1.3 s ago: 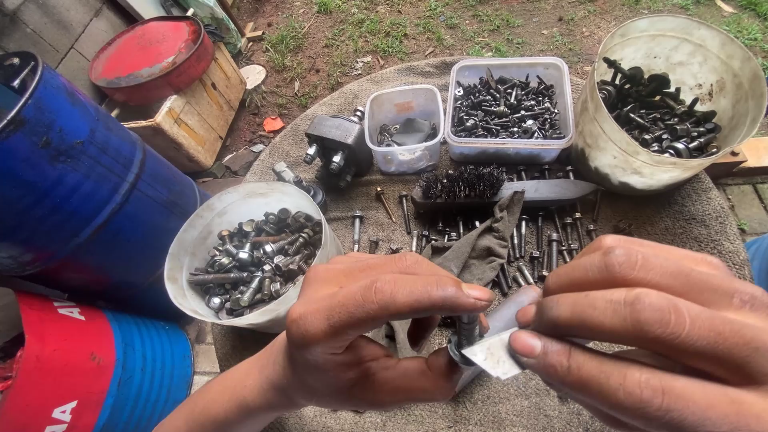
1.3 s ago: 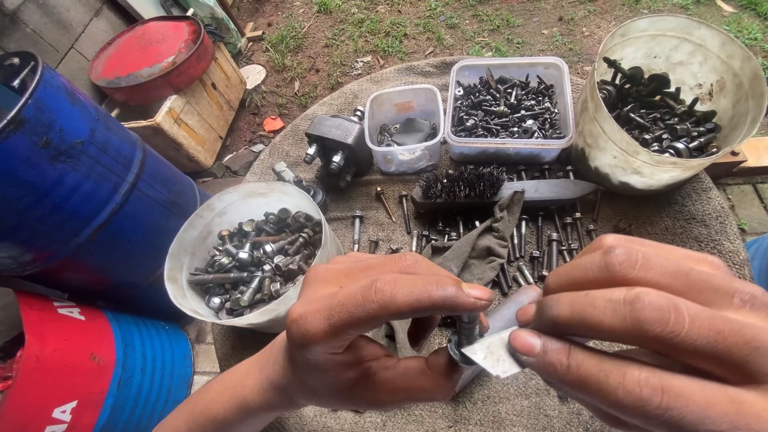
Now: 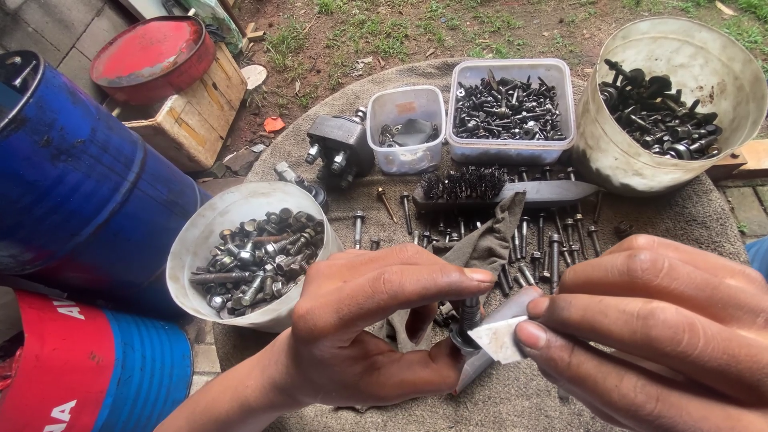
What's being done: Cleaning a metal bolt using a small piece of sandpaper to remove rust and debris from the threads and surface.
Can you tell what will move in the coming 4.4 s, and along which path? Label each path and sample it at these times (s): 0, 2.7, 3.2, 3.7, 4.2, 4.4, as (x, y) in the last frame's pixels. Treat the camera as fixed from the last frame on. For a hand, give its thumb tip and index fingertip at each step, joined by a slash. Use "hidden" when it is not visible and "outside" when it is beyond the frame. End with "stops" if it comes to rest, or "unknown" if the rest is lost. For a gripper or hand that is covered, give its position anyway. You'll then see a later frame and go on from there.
small piece of sandpaper: hidden hidden (509, 323) (519, 327) (520, 344) (519, 341)
left hand: (481, 334)/(478, 276) (476, 320)/(480, 266) (477, 317)/(481, 270) (481, 335)/(487, 284) (481, 335)/(484, 289) (485, 333)/(487, 291)

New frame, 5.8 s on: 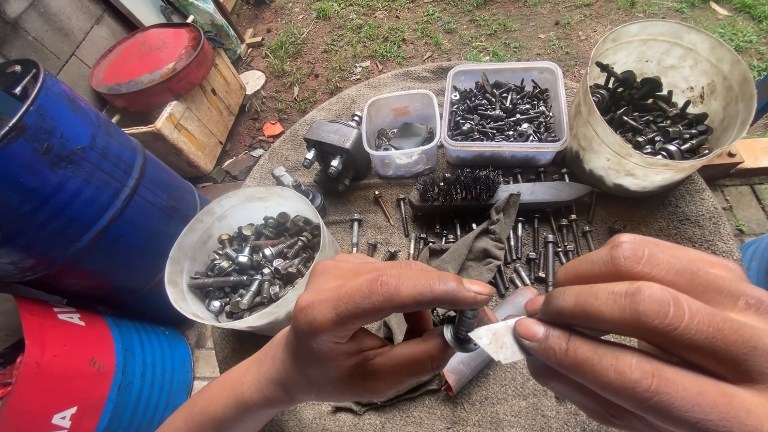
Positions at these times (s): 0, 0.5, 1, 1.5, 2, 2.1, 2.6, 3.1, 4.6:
flanged metal bolt: (463, 328) (463, 336) (459, 327) (445, 353) (444, 342) (443, 340) (452, 319) (459, 326) (447, 350)
small piece of sandpaper: (500, 340) (513, 329) (502, 341) (510, 322) (522, 299) (522, 297) (504, 338) (500, 338) (523, 312)
left hand: (465, 327)/(473, 295) (464, 336)/(474, 303) (468, 336)/(471, 291) (455, 383)/(460, 309) (459, 378)/(460, 300) (459, 376)/(456, 295) (469, 355)/(459, 280) (470, 331)/(471, 288) (460, 373)/(466, 308)
right hand: (523, 355)/(514, 324) (529, 348)/(526, 306) (519, 357)/(517, 317) (516, 334)/(517, 299) (519, 305)/(532, 281) (519, 305)/(535, 280) (520, 350)/(512, 311) (517, 357)/(513, 310) (530, 313)/(536, 285)

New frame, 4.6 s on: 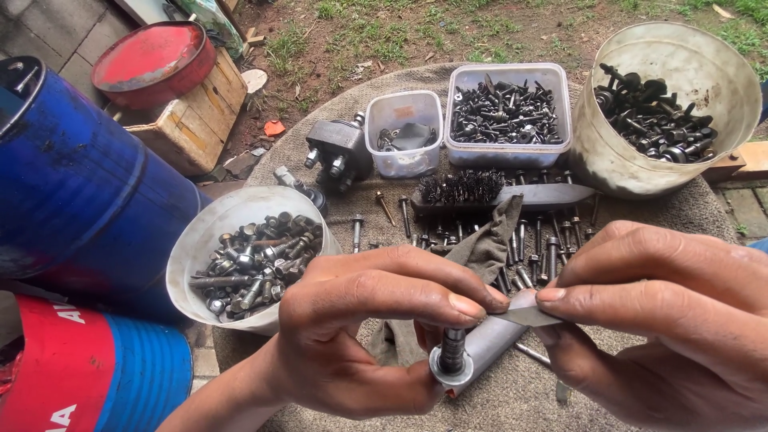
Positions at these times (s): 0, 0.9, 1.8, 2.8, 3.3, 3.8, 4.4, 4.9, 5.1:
flanged metal bolt: (451, 354) (432, 331) (464, 334) (457, 278) (455, 258) (417, 292) (407, 276) (457, 291) (468, 271)
small piece of sandpaper: (527, 316) (523, 308) (511, 309) (506, 290) (504, 281) (507, 216) (516, 214) (534, 266) (512, 261)
left hand: (464, 378)/(470, 312) (448, 371)/(446, 275) (469, 335)/(475, 295) (458, 277)/(473, 248) (444, 275)/(455, 225) (432, 354)/(436, 243) (428, 334)/(422, 230) (465, 296)/(459, 252) (473, 280)/(460, 231)
right hand: (534, 317)/(540, 289) (531, 317)/(552, 287) (504, 313)/(502, 297) (494, 329)/(486, 290) (510, 301)/(515, 270) (535, 239)/(538, 216) (551, 237)/(555, 213) (541, 287)/(558, 261) (465, 319)/(467, 263)

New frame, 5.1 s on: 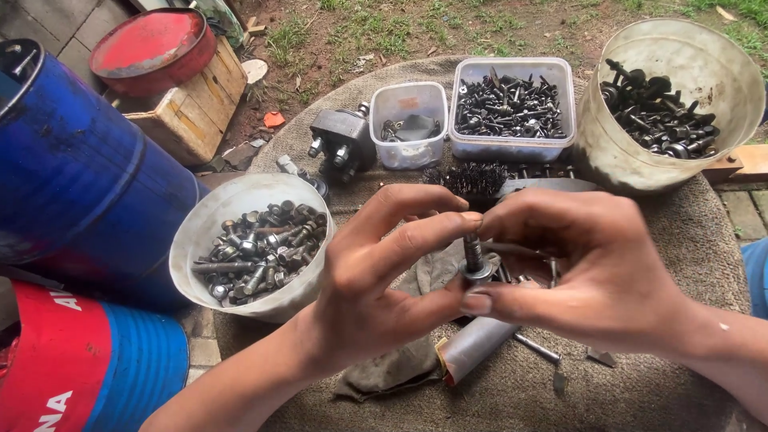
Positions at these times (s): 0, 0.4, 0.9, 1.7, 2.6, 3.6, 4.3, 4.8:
flanged metal bolt: (475, 258) (508, 238) (505, 230) (487, 213) hidden (487, 281) (469, 285) (468, 303)
small piece of sandpaper: (518, 250) (567, 270) (571, 260) (543, 243) (563, 240) (572, 288) (539, 329) (512, 307)
dirty olive-grey rag: (430, 282) (430, 282) (442, 308) (434, 304) (484, 256) (451, 241) (467, 242) (467, 242)
left hand: (480, 267)/(469, 218) (474, 267)/(480, 191) (453, 257)/(450, 257) (461, 242)/(459, 230) (450, 295)/(482, 279) (422, 274)/(439, 215) (472, 310)/(462, 239) (469, 310)/(479, 253)
right hand: (470, 306)/(474, 251) (482, 282)/(495, 252) (479, 270)/(496, 243) (470, 251)/(488, 240) (508, 268)/(515, 296) (509, 316)/(487, 275) (541, 372)/(493, 272) (532, 318)/(508, 276)

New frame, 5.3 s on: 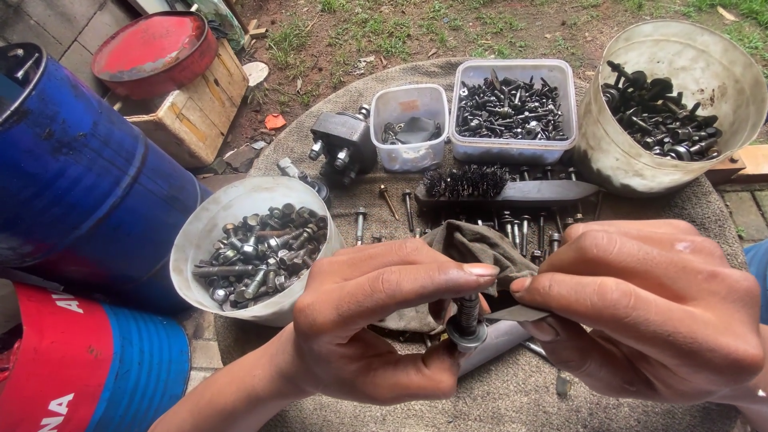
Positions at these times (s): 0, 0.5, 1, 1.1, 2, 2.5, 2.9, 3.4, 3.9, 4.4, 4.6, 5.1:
flanged metal bolt: (467, 319) (464, 314) (472, 322) (464, 319) (467, 336) (462, 322) (466, 324) (456, 302) (456, 300) (464, 308) (465, 312) (467, 315)
small piece of sandpaper: (517, 313) (508, 307) (501, 321) (506, 320) (511, 335) (513, 327) (509, 323) (495, 302) (498, 307) (506, 302) stops
left hand: (467, 334)/(480, 269) (473, 327)/(479, 269) (475, 328)/(492, 275) (468, 325)/(483, 267) (472, 354)/(485, 287) (455, 324)/(482, 271) (463, 327)/(487, 275) (454, 299)/(473, 253) (460, 301)/(475, 252) (461, 311)/(475, 262) (464, 315)/(478, 265) (484, 326)/(485, 268)
right hand: (536, 320)/(520, 279) (526, 332)/(515, 276) (524, 341)/(506, 286) (530, 341)/(511, 288) (534, 348)/(515, 298) (528, 341)/(518, 288) (524, 340)/(514, 290) (510, 309)/(518, 278) (514, 324)/(511, 279) (519, 310)/(517, 273) stops

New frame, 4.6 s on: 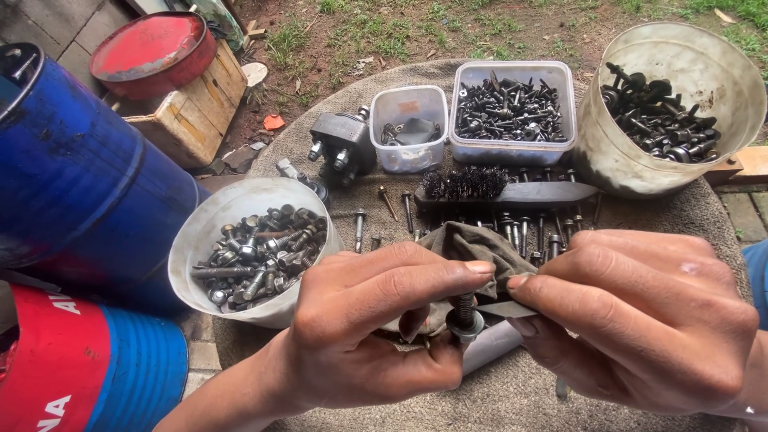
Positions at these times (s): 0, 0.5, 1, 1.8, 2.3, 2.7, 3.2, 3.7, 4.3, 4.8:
flanged metal bolt: (464, 314) (467, 317) (469, 322) (472, 318) (473, 318) (474, 318) (470, 315) (470, 310) (451, 322) (435, 313)
small piece of sandpaper: (506, 308) (508, 306) (508, 326) (505, 316) (519, 289) (519, 298) (518, 295) (532, 283) (530, 287) (513, 260)
left hand: (463, 318)/(478, 267) (484, 328)/(485, 271) (482, 328)/(492, 274) (458, 321)/(493, 267) (455, 325)/(493, 270) (462, 324)/(498, 273) (475, 334)/(491, 272) (452, 324)/(486, 268) (439, 345)/(469, 271) (451, 366)/(460, 264)
right hand: (519, 314)/(515, 278) (522, 317)/(515, 278) (513, 326)/(515, 292) (512, 319)/(516, 287) (514, 296)/(520, 275) (521, 300)/(523, 283) (520, 292)/(527, 275) (538, 282)/(533, 258) (547, 302)/(525, 251) (516, 267)/(532, 220)

